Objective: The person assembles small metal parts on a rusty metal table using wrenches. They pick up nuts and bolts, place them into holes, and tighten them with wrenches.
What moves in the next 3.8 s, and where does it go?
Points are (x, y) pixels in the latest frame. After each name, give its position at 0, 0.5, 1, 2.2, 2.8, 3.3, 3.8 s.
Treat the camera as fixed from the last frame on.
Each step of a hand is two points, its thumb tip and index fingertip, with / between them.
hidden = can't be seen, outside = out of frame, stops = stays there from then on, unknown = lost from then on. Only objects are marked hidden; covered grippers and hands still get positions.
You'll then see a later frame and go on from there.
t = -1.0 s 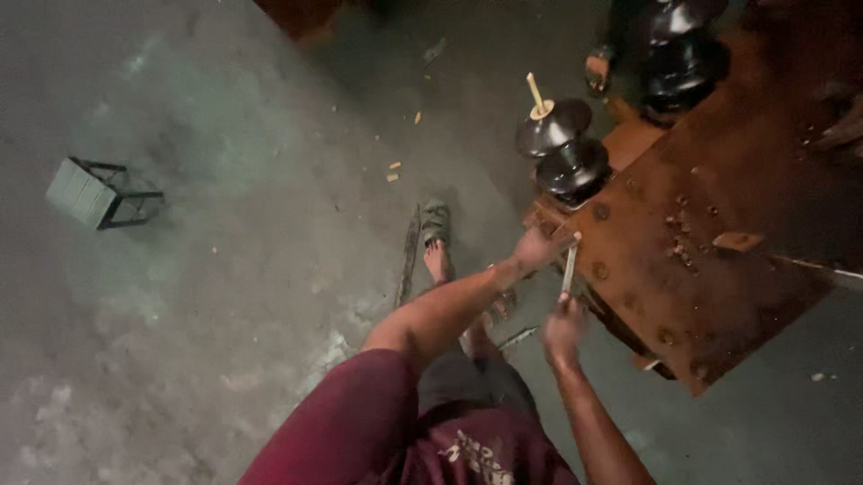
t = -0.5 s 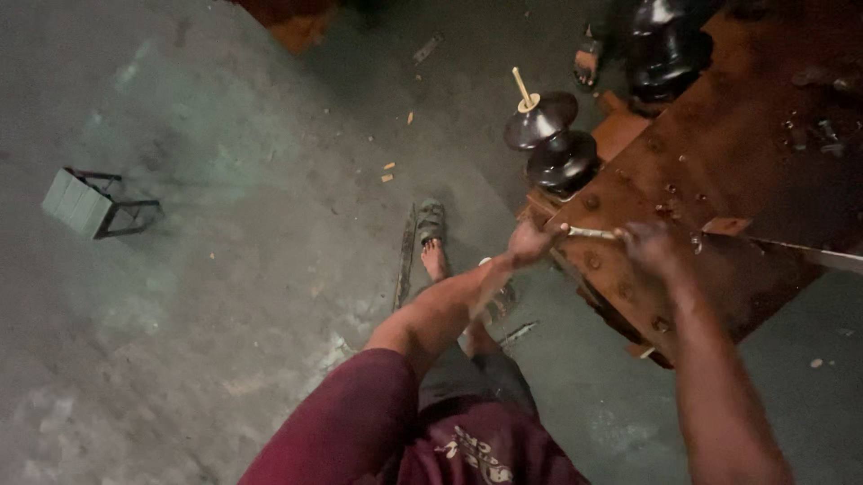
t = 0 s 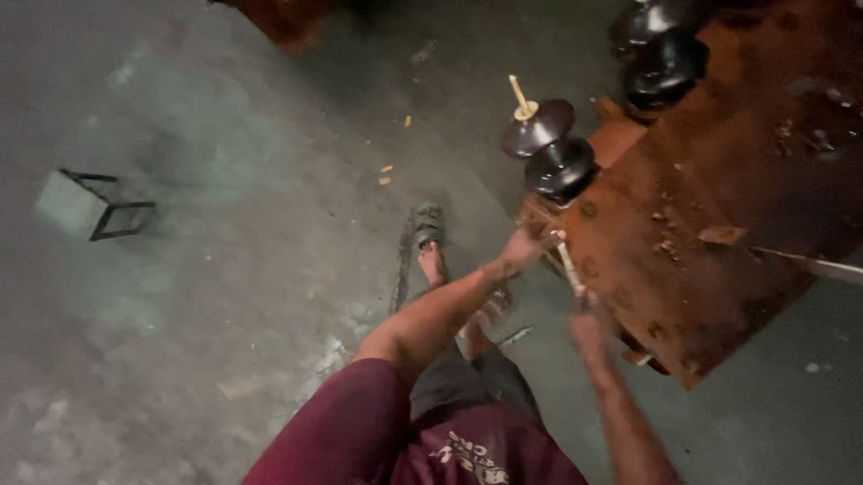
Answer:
silver wrench: (569, 267) (590, 234) (562, 258) hidden (561, 262) (572, 230) (577, 231)
left hand: (573, 226)/(570, 219) (577, 221)/(566, 219) (571, 217)/(565, 222) (573, 211)/(564, 210) (558, 223)/(554, 224) (557, 222)/(542, 214) (569, 213)/(558, 215)
right hand: (579, 280)/(580, 285) (612, 229)/(621, 227) (567, 285)/(568, 285) unknown

